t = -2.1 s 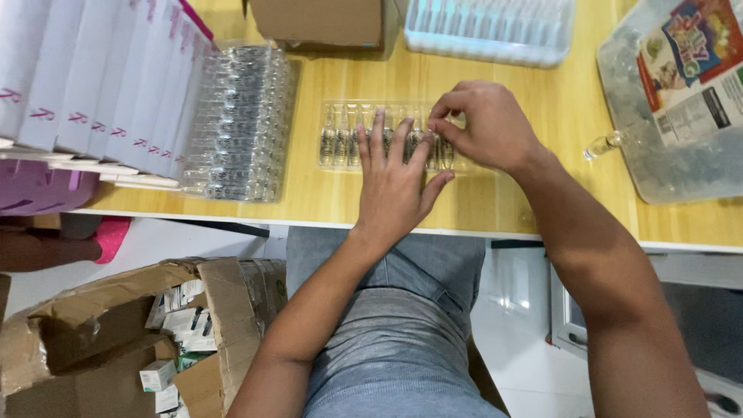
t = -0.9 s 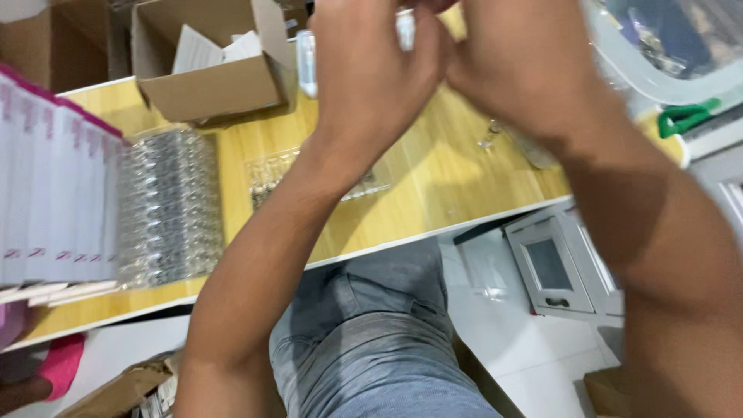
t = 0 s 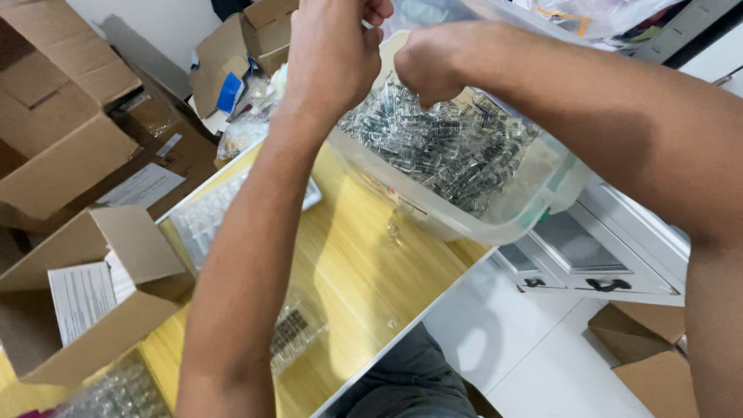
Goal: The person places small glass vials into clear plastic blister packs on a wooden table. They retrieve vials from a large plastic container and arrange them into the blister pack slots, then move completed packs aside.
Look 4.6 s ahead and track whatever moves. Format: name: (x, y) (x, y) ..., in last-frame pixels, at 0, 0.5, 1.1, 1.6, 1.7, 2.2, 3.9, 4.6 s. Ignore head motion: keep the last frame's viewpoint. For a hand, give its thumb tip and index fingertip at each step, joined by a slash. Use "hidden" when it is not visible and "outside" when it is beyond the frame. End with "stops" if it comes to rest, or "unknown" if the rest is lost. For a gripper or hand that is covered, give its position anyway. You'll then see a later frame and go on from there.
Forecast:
small bunch of glass vials: hidden hidden (404, 52) (384, 13) (385, 17) (381, 22) (168, 317) (249, 366)
left hand: (375, 31)/(377, 8) (375, 39)/(370, 12) (414, 73)/(400, 20) (387, 33)/(379, 3) (384, 33)/(378, 7) (384, 27)/(378, 9) (174, 340)/(156, 308) (260, 358)/(252, 332)
right hand: (430, 110)/(439, 90) (434, 105)/(427, 85) (427, 59)/(415, 37) (428, 35)/(426, 44) (434, 79)/(437, 73) (449, 121)/(438, 111) (169, 303)/(181, 284) (263, 401)/(220, 379)

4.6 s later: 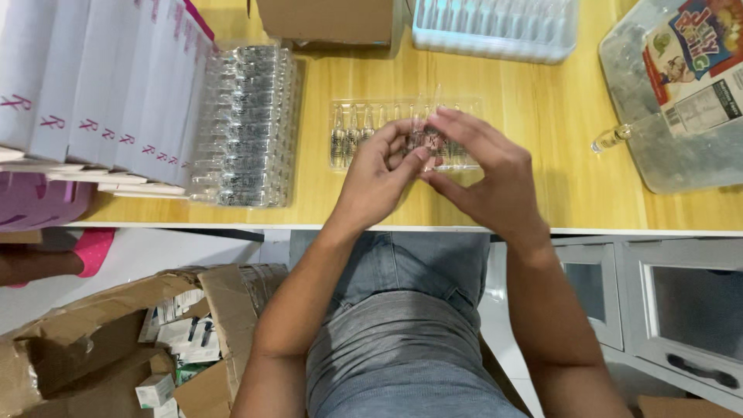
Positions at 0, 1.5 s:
small bunch of glass vials: (427, 142) (409, 147)
left hand: (425, 150)/(431, 126) (411, 158)/(413, 132)
right hand: (423, 175)/(434, 116) (476, 179)/(475, 128)

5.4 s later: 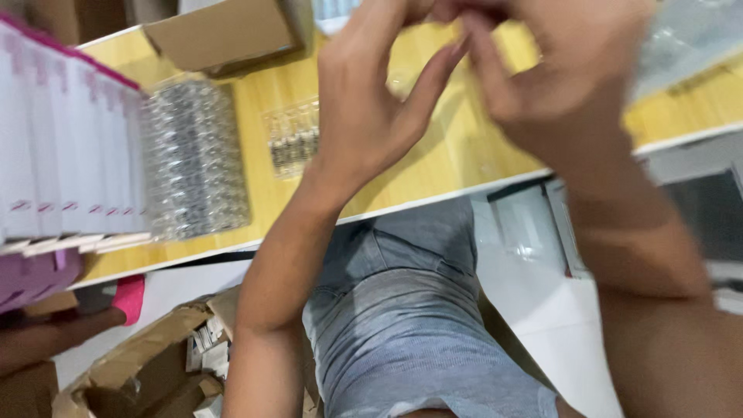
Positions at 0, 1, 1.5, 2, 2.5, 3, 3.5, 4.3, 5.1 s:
clear blister pack filled with vials: (331, 130) (330, 140) (329, 142) (329, 140) (329, 143) (341, 155) (340, 160) (154, 175) (148, 174)
left hand: (441, 64)/(425, 31) (298, 167)/(245, 134) (211, 174)/(185, 166) (205, 169)/(198, 162) (247, 162)/(218, 146) (350, 202)/(283, 149) (333, 217)/(272, 162) (204, 215)/(107, 209) (203, 203)/(126, 215)

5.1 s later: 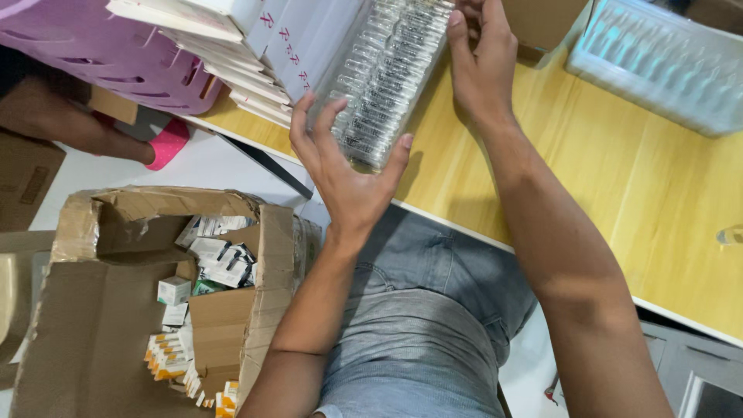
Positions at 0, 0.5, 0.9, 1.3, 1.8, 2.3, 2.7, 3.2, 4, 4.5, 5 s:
empty clear blister pack: hidden hidden hidden hidden hidden hidden hidden hidden hidden (707, 76) (679, 87)
left hand: (405, 137)/(343, 99) (393, 139)/(342, 116) (390, 148)/(346, 135) (390, 148)/(365, 146) (400, 145)/(299, 131) (400, 146)/(327, 117) (400, 146)/(334, 118) (399, 147)/(333, 116) (536, 146)/(557, 105) (625, 97)/(657, 59) (622, 108)/(610, 34)
right hand: (454, 9)/(457, 3) (448, 21)/(456, 0) (448, 26)/(462, 4) (449, 28)/(461, 8) (474, 38)/(478, 33) (445, 80)/(451, 73) (432, 96)/(443, 80) (432, 97)/(443, 88) (589, 95)/(584, 81) (664, 98)/(665, 91) (643, 105)/(648, 100)

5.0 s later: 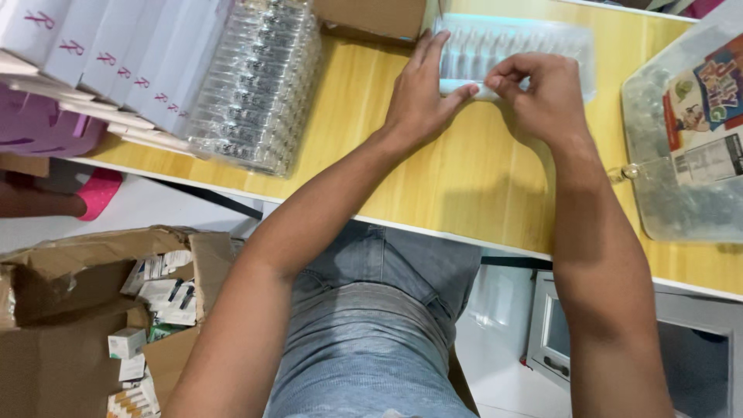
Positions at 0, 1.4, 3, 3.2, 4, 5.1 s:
empty clear blister pack: (513, 56) (517, 62) (516, 71) (517, 68) (517, 57) (473, 165)
small glass vial with black print: (623, 173) (623, 173) (623, 173) (623, 173) (623, 173) (607, 167)
left hand: (475, 85)/(441, 22) (478, 82)/(453, 32) (473, 86)/(471, 83) (472, 80)/(469, 84) (430, 68)/(415, 21) (415, 182)/(390, 132)

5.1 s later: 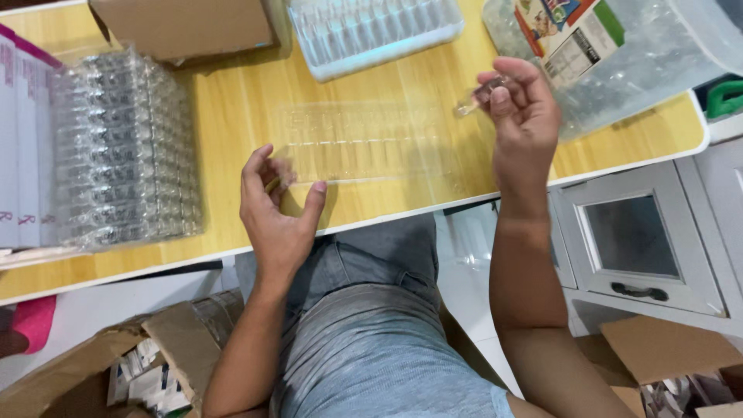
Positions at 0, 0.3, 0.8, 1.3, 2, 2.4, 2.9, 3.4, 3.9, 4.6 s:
small glass vial with black print: (484, 95) (443, 117) (331, 167) (313, 169) (302, 167) (301, 173) (304, 172) (306, 166) stops
left hand: (320, 185)/(271, 148) (322, 185)/(279, 149) (331, 204)/(293, 167) (317, 197)/(296, 180) (314, 195)/(299, 188) (318, 191)/(301, 177) (324, 194)/(306, 167) (473, 133)/(478, 89) outside outside
right hand: (495, 88)/(498, 66) (463, 114)/(448, 89) (342, 167)/(335, 141) (320, 171)/(327, 139) (344, 197)/(339, 184) (346, 197)/(336, 185) (348, 196)/(341, 184) (562, 127)/(558, 121) outside (634, 49)/(626, 43)

